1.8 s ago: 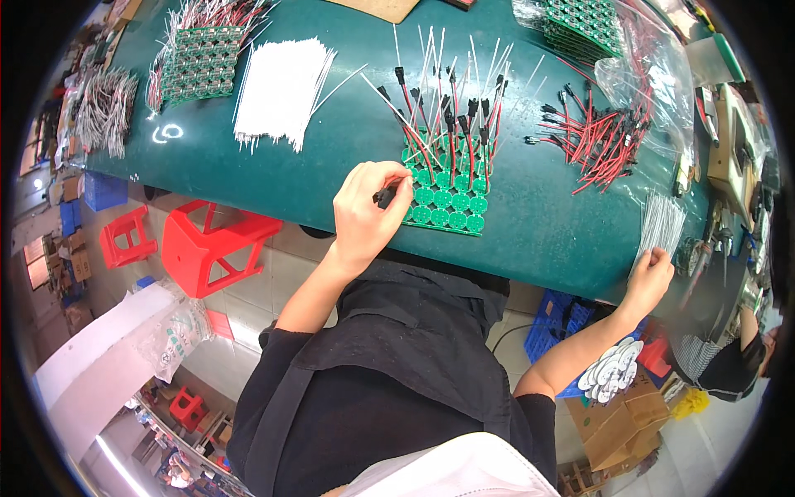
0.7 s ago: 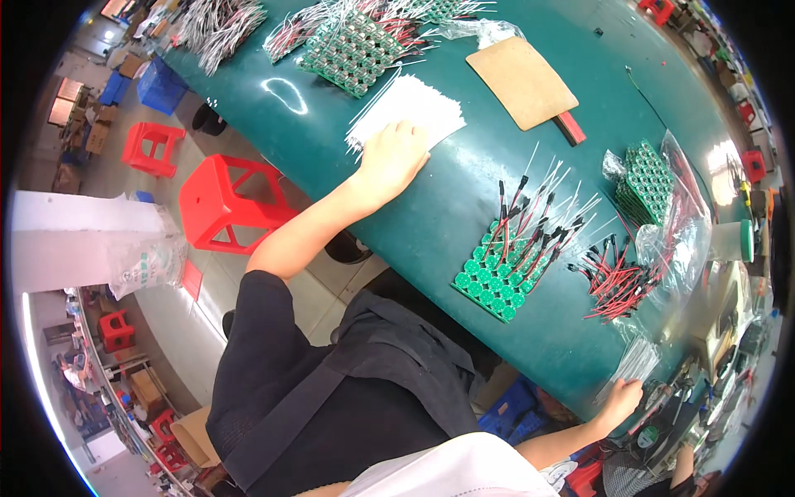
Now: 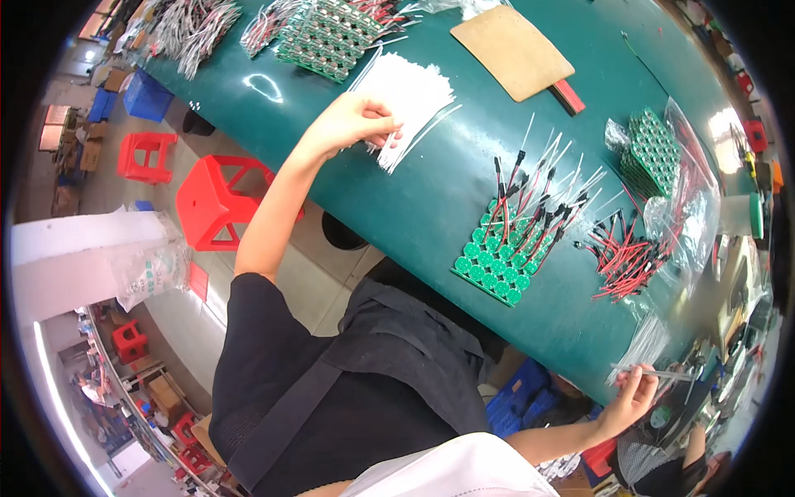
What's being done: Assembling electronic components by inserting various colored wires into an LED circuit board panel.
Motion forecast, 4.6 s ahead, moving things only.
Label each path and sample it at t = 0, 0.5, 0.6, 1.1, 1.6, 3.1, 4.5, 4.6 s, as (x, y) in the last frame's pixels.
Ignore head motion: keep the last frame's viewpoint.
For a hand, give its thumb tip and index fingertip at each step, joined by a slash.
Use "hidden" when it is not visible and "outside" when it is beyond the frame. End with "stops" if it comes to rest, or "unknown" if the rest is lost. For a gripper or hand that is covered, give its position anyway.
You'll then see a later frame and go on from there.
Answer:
bunch of white wires: (383, 134) (425, 195) (432, 206) (434, 234) (453, 204) (459, 229) (471, 242) (471, 242)
bunch of grey wires: (656, 373) (570, 333) (577, 333) (545, 291) (519, 261) (528, 264) (538, 262) (541, 268)
left hand: (402, 126)/(399, 127) (428, 196)/(435, 186) (430, 201)/(437, 193) (434, 206)/(442, 197) (462, 231)/(465, 222) (470, 241)/(482, 226) (486, 252)/(491, 243) (487, 251)/(491, 244)
right hand: (638, 367)/(639, 363) (557, 309)/(561, 307) (554, 308)/(560, 304) (501, 268)/(510, 262) (485, 247)/(494, 247) (497, 254)/(508, 251) (508, 259)/(521, 254) (510, 262)/(522, 256)

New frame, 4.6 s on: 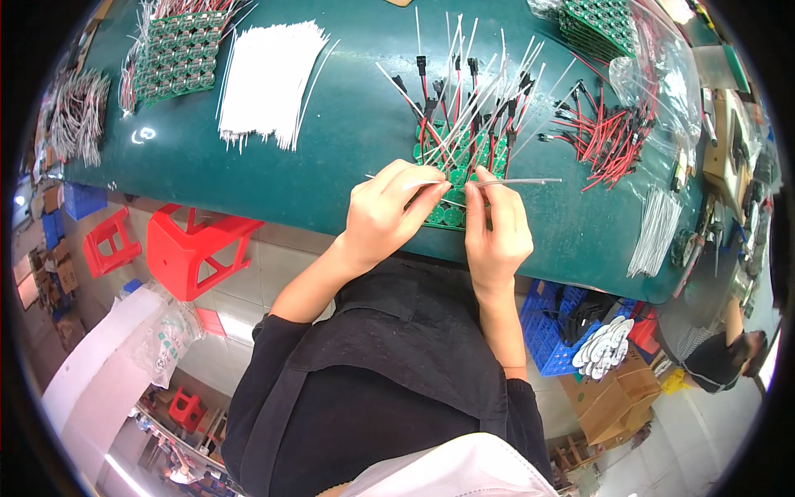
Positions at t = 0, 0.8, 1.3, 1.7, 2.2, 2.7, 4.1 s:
bunch of white wires: (416, 183) (424, 184) (434, 189) (437, 186) (450, 190) (458, 187) (393, 181)
bunch of grey wires: (511, 181) (527, 186) (517, 180) (538, 182) (536, 179) (528, 175) hidden
left hand: (439, 186)/(439, 177) (446, 185)/(448, 164) (459, 190)/(455, 182) (463, 189)/(461, 177) (472, 193)/(471, 175) (480, 193)/(476, 185) (484, 185)/(487, 170)
right hand: (471, 186)/(482, 176) (485, 187)/(497, 180) (481, 187)/(493, 176) (499, 189)/(514, 176) (499, 188)/(513, 181) (495, 189)/(508, 182) (582, 200)/(587, 189)

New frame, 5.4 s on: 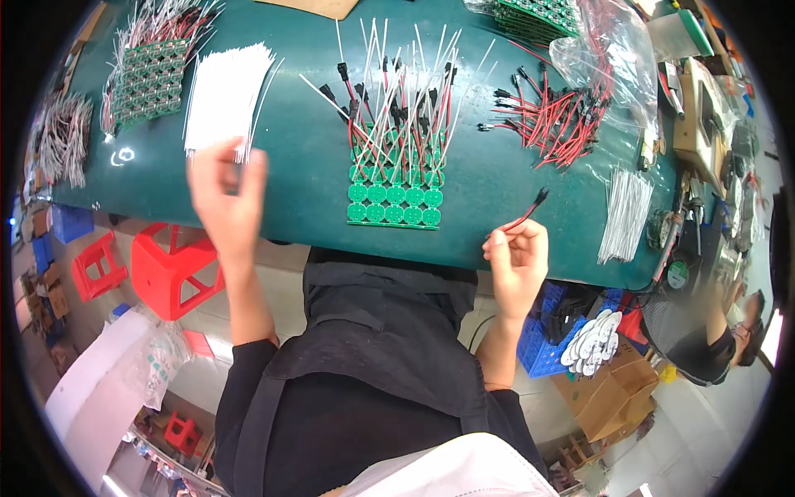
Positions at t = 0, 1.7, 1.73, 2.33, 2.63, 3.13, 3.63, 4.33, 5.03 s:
red-black connector wire: (520, 219) (414, 198) (415, 199) (435, 167) stops
red-black connector wire: hidden hidden hidden (519, 181) (414, 216) (396, 198) (399, 188) (411, 172) (411, 172)
red-black connector wire: hidden hidden hidden hidden hidden hidden (571, 167) (484, 210) (366, 205)
left hand: (265, 158)/(253, 143) (424, 202)/(420, 201) (424, 202)/(420, 201) (434, 197)/(426, 187) (443, 235)/(442, 207) (411, 202)/(409, 190) (413, 200)/(408, 193) (432, 226)/(424, 206) (395, 206)/(392, 199)
right hand: (493, 232)/(506, 226) (549, 170)/(553, 177) (551, 174)/(553, 181) (510, 225)/(510, 219) (450, 233)/(458, 230) (549, 160)/(564, 165) (555, 196)/(557, 202) (463, 244)/(475, 243) (497, 192)/(500, 197)

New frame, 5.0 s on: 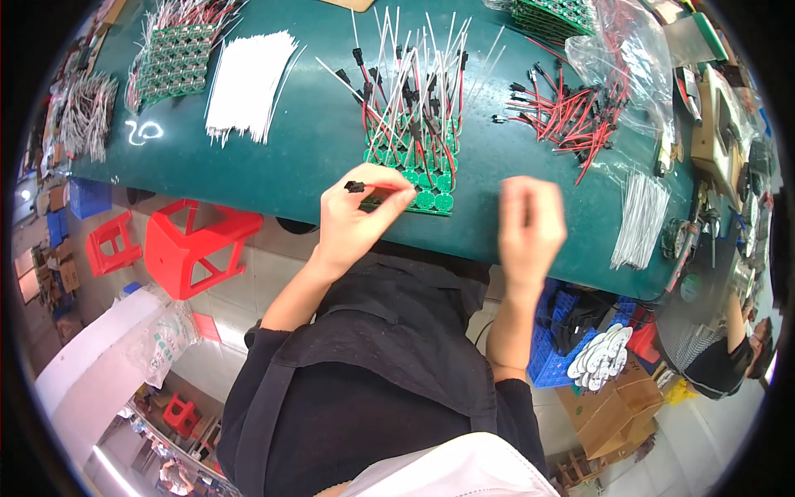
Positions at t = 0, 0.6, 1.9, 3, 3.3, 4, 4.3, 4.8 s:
red-black connector wire: (378, 188) (375, 185) (414, 156) stops
red-black connector wire: hidden (589, 159) (353, 186) (368, 193) (380, 149) stops
red-black connector wire: hidden hidden hidden (592, 175) (575, 180) (351, 197) (340, 177) (341, 177)
left hand: (407, 192)/(404, 185) (403, 183)/(402, 176) (387, 190)/(385, 180) (388, 187)/(386, 182) (397, 181)/(387, 170) (387, 218)/(384, 207) (371, 183)/(365, 176) (370, 182)/(364, 177)
right hand: (509, 184)/(512, 189) (575, 187)/(580, 193) (436, 209)/(442, 200) (583, 199)/(580, 200) (565, 215)/(556, 218) (409, 220)/(412, 210) (488, 196)/(486, 189) (485, 196)/(485, 189)

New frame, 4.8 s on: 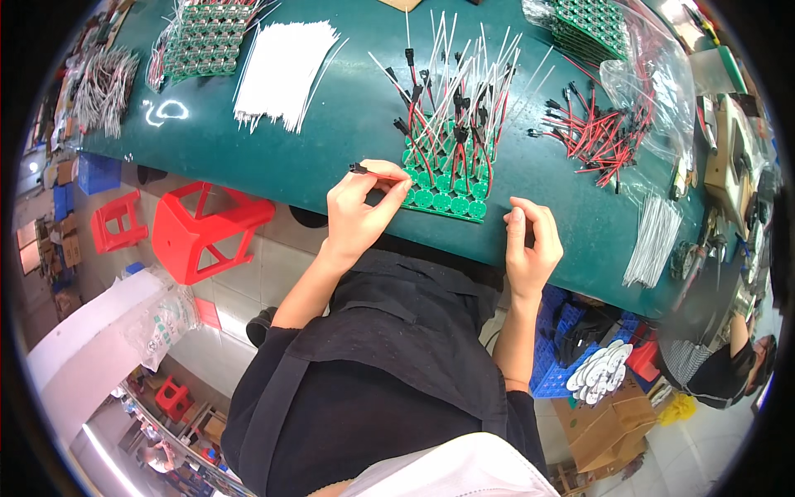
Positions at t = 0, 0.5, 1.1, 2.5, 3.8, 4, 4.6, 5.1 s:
red-black connector wire: (378, 175) (383, 173) (432, 142) (437, 126) stops
bunch of white wires: hidden hidden hidden (294, 86) (379, 134) (398, 136) (406, 142) (410, 141)
bunch of grey wires: hidden hidden hidden (679, 273) (543, 183) (500, 165) (492, 162) (561, 165)
left hand: (404, 182)/(398, 177) (408, 175)/(404, 172) (435, 165)/(428, 152) (304, 82)/(295, 81) (413, 163)/(412, 149) (423, 162)/(421, 153) stops
right hand: (515, 207)/(515, 200) (517, 204)/(517, 197) (643, 254)/(651, 257) (663, 269)/(661, 259) (492, 179)/(497, 168) (458, 168)/(465, 161) (452, 167)/(462, 161) (523, 170)/(527, 163)

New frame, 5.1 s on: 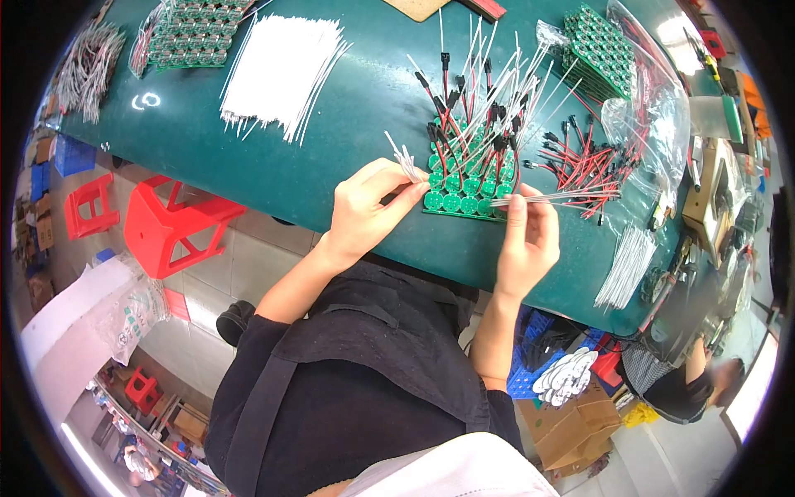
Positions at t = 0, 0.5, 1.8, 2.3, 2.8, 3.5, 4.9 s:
bunch of white wires: (406, 162) (400, 153) (416, 169) (437, 168) (427, 172) (455, 170) (447, 180)
bunch of grey wires: (551, 198) (544, 212) (487, 190) (513, 200) (506, 192) (526, 194) (509, 201)
left hand: (421, 185)/(421, 176) (416, 181)/(415, 170) (433, 190)/(430, 180) (433, 189)/(436, 175) (443, 193)/(445, 176) (450, 195)/(454, 179) (463, 196)/(462, 188)
right hand: (514, 198)/(519, 191) (506, 214)/(511, 208) (456, 194)/(468, 183) (477, 196)/(490, 191) (472, 195)/(484, 192) (492, 198)/(504, 193) (487, 201)/(501, 190)

